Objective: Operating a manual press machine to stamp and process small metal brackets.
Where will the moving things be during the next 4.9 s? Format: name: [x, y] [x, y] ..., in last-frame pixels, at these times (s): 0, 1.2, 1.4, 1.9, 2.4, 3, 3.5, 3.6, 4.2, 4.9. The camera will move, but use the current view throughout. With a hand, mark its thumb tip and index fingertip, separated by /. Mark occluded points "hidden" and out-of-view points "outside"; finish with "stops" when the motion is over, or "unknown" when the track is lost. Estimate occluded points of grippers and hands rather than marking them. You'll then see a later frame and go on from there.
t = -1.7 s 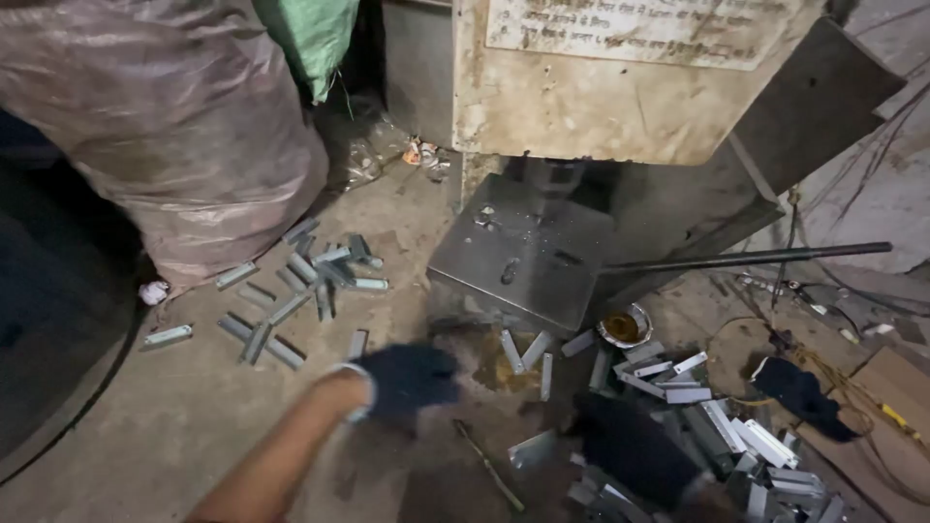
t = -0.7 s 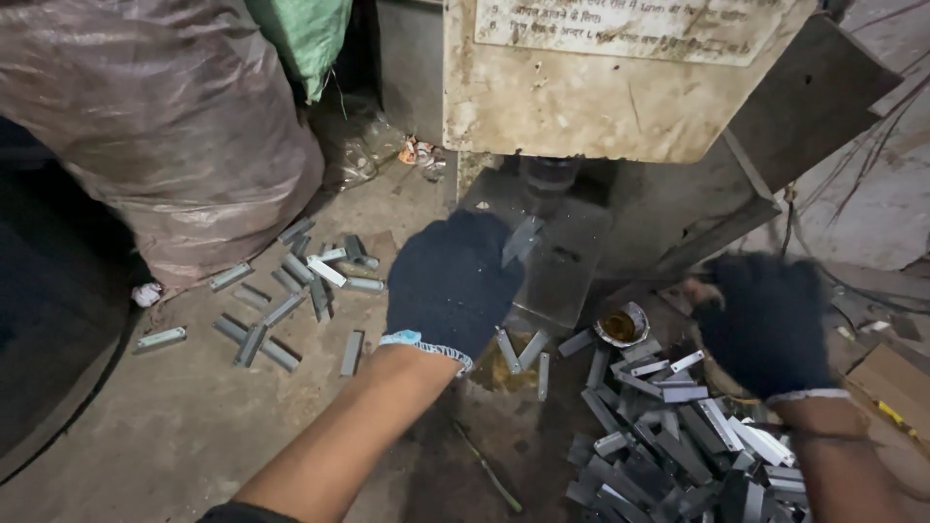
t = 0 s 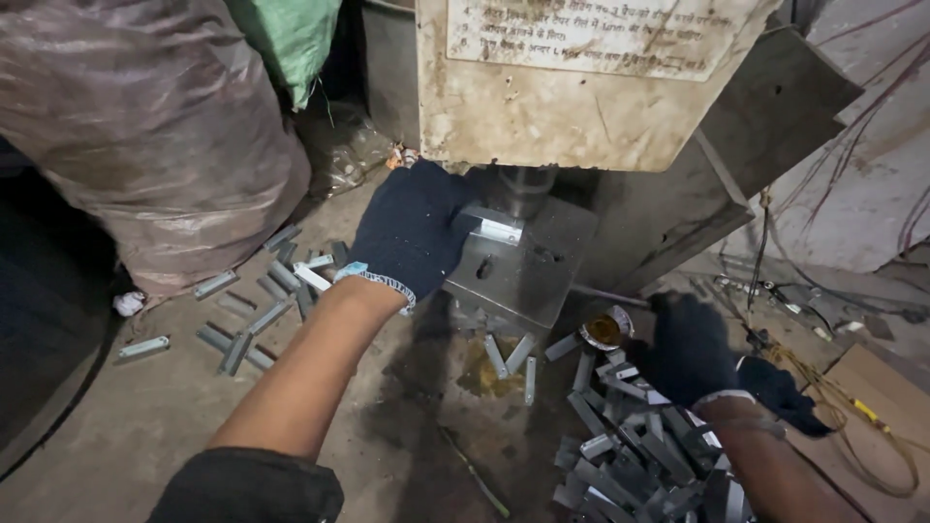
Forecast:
long dark press lever: [661, 307] [711, 265] [709, 264] [709, 270] [673, 297] [651, 307] [628, 312] [660, 305] [712, 267] [711, 270]
small grey metal bracket: [493, 224] [493, 243] [487, 244] [496, 249] [491, 236] [492, 226] [484, 219] [485, 223] [481, 239] [477, 248]
left hand: [460, 222]/[467, 198] [474, 259]/[472, 245] [468, 258]/[475, 235] [485, 263]/[479, 236] [478, 244]/[473, 212] [487, 232]/[485, 194] [457, 218]/[457, 208] [450, 220]/[460, 204] [467, 257]/[460, 197] [490, 252]/[476, 196]
right hand: [625, 346]/[654, 304] [688, 287]/[696, 273] [685, 289]/[696, 272] [686, 297]/[694, 279] [643, 324]/[667, 290] [630, 342]/[649, 309] [621, 346]/[633, 309] [645, 329]/[653, 309] [687, 295]/[702, 278] [681, 293]/[693, 274]

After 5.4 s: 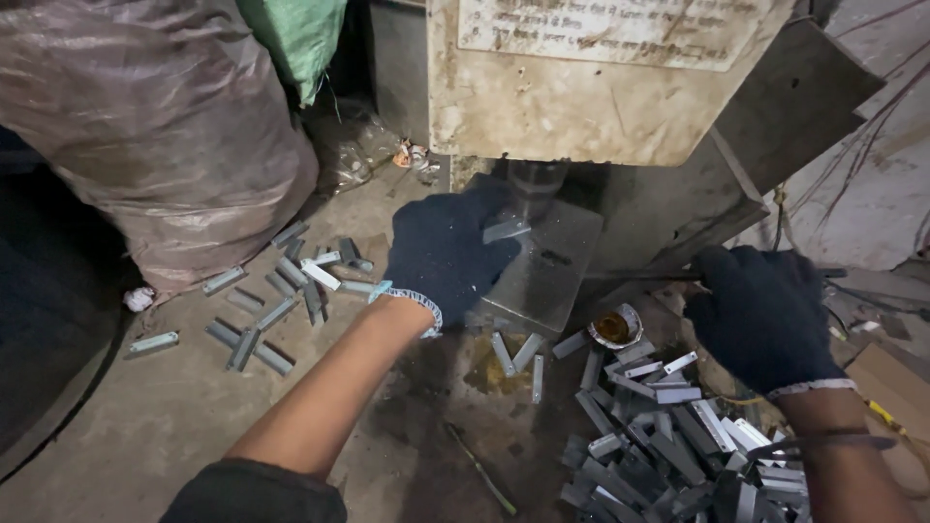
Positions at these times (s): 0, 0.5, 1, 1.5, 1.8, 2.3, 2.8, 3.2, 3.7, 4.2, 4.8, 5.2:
long dark press lever: [715, 275] [680, 294] [663, 304] [638, 314] [722, 269] [733, 262] [728, 264] [720, 270] [678, 291] [658, 303] [699, 290] [725, 265]
left hand: [518, 241]/[507, 194] [504, 240]/[491, 198] [499, 228]/[472, 194] [500, 224]/[477, 189] [492, 238]/[479, 195] [494, 244]/[478, 211] [500, 246]/[481, 250] [502, 266]/[487, 254] [478, 222]/[486, 199] [475, 220]/[489, 194] [480, 233]/[489, 214] [474, 248]/[488, 226]
right hand: [696, 302]/[703, 283] [667, 314]/[680, 301] [644, 325]/[659, 295] [632, 344]/[644, 310] [707, 294]/[722, 278] [717, 288]/[722, 267] [703, 285]/[718, 273] [695, 300]/[699, 276] [654, 312]/[679, 291] [638, 329]/[657, 298] [678, 307]/[691, 298] [698, 290]/[710, 270]

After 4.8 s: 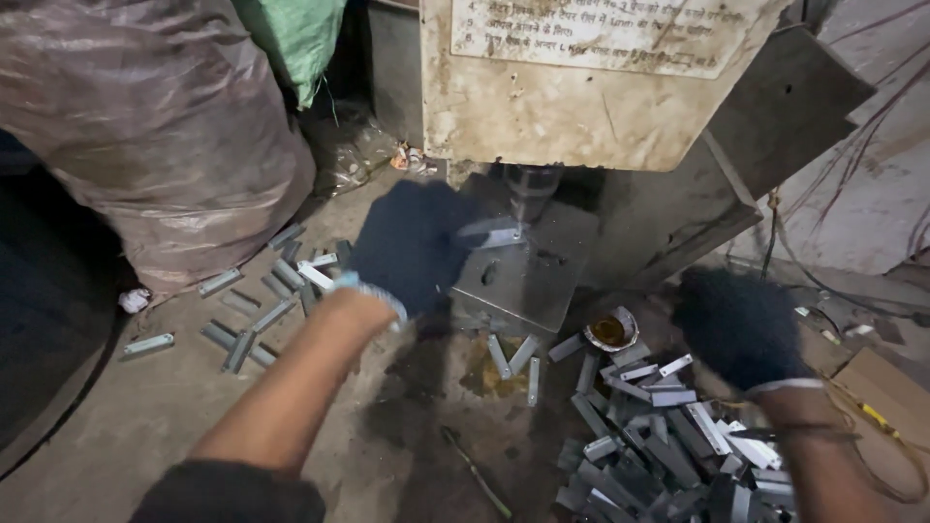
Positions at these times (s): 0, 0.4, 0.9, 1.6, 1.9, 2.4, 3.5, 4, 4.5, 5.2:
long dark press lever: [690, 295] [714, 270] [715, 275] [728, 264] [728, 264] [728, 264] [728, 264] [728, 264] [728, 264] [706, 283]
small grey metal bracket: [491, 234] [487, 242] [503, 230] [412, 230] [331, 465] [295, 300] stops
small grey metal bracket: hidden hidden hidden hidden hidden hidden [478, 218] [480, 215] [502, 242] [498, 241]
left hand: [475, 238]/[484, 220] [469, 253]/[483, 232] [492, 212]/[503, 181] [386, 249]/[393, 241] [330, 333]/[324, 324] [386, 421]/[388, 393] [473, 235]/[465, 240] [472, 236]/[459, 242] [483, 254]/[472, 242] [487, 249]/[485, 233]
right hand: [670, 311]/[683, 303] [689, 294]/[700, 275] [682, 296]/[698, 282] [612, 438]/[608, 415] [563, 445]/[562, 427] [546, 433]/[544, 425] [661, 301]/[650, 280] [668, 308]/[665, 269] [708, 262]/[742, 215] [692, 322]/[706, 285]

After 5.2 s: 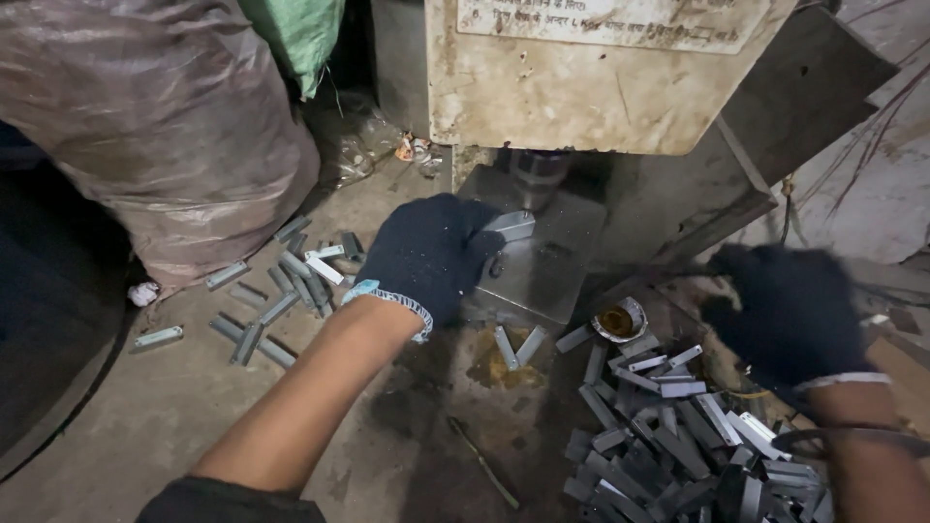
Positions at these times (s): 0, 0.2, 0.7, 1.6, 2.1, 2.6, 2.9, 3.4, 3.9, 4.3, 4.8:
long dark press lever: [719, 270] [691, 290] [683, 293] [732, 256] [737, 260] [732, 263] [727, 264] [730, 266] [686, 287] [670, 295] [645, 310]
small grey metal bracket: [506, 228] [512, 225] [508, 219] [498, 211] [502, 233] [494, 241] [500, 239] [499, 239] [501, 218] stops
left hand: [494, 236]/[493, 220] [497, 233]/[500, 213] [496, 223]/[506, 186] [483, 216]/[501, 182] [496, 249]/[485, 218] [488, 255]/[477, 234] [490, 258]/[482, 231] [478, 248]/[482, 226] [471, 215]/[472, 198] [470, 208]/[471, 193] [471, 211]/[467, 184]
right hand: [705, 311]/[719, 273] [673, 316]/[698, 288] [657, 322]/[686, 294] [723, 284]/[738, 271] [723, 286]/[731, 264] [712, 287]/[729, 270] [703, 285]/[722, 275] [706, 290]/[721, 275] [665, 314]/[686, 288] [646, 326]/[673, 293] [632, 343]/[649, 302]

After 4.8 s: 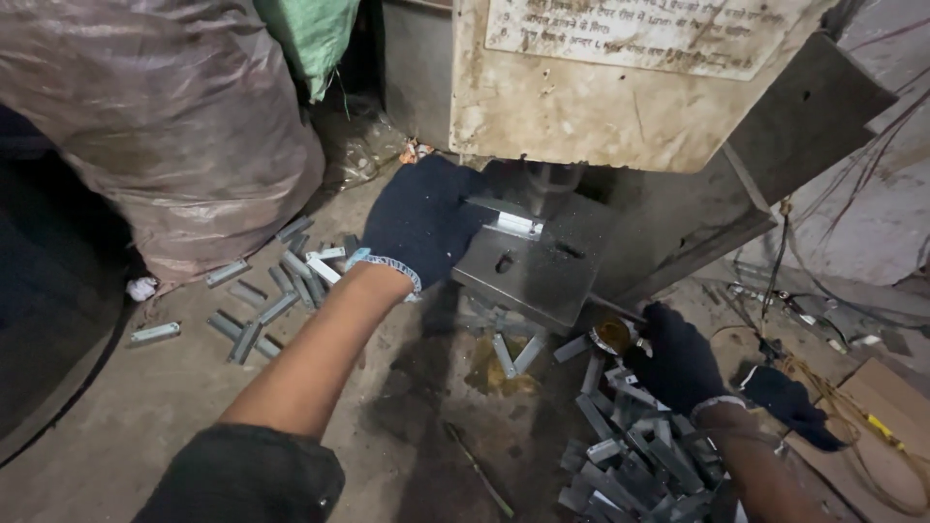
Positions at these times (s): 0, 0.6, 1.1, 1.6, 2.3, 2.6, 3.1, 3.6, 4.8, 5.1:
long dark press lever: [642, 320] [732, 273] [731, 274] [726, 274] [680, 297] [661, 303] [639, 318] [727, 274] [685, 297] [677, 298]
small grey metal bracket: [507, 219] [502, 223] [471, 234] [503, 246] [514, 225] [513, 221] [512, 218] [505, 228] [522, 234] [516, 231]
left hand: [479, 215]/[477, 188] [482, 216]/[465, 199] [443, 213]/[450, 192] [505, 252]/[501, 234] [505, 224]/[509, 192] [494, 219]/[500, 196] [496, 218]/[486, 188] [496, 232]/[482, 206] [498, 243]/[501, 223] [501, 239]/[497, 204]
right hand: [629, 352]/[646, 312] [704, 297]/[723, 286] [700, 296]/[711, 274] [695, 296]/[708, 278] [658, 319]/[676, 297] [640, 326]/[664, 307] [630, 345]/[650, 307] [704, 301]/[721, 285] [670, 326]/[693, 302] [662, 325]/[684, 296]

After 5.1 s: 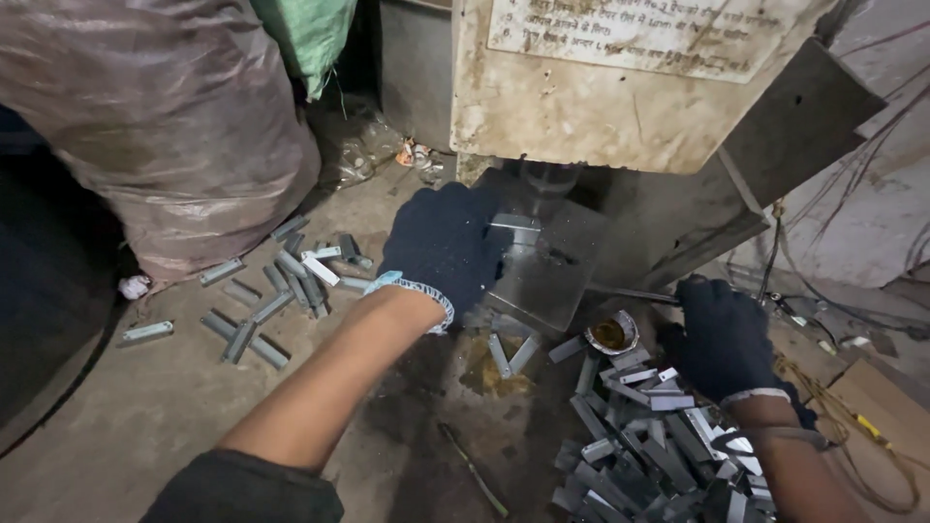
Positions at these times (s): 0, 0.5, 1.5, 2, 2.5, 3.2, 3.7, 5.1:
long dark press lever: [676, 299] [648, 311] [741, 263] [741, 263] [741, 263] [741, 263] [741, 263] [733, 272]
small grey metal bracket: [514, 231] [516, 222] [506, 220] [514, 237] [308, 291] hidden hidden hidden
small grey metal bracket: hidden hidden hidden hidden hidden [504, 253] [499, 224] [523, 246]
left hand: [499, 238]/[495, 203] [499, 230]/[498, 188] [504, 230]/[512, 194] [509, 259]/[499, 228] [393, 342]/[389, 335] [489, 259]/[480, 244] [494, 241]/[482, 226] [520, 271]/[500, 258]
right hand: [660, 325]/[682, 297] [630, 338]/[653, 314] [685, 337]/[706, 309] [599, 514]/[594, 491] unknown

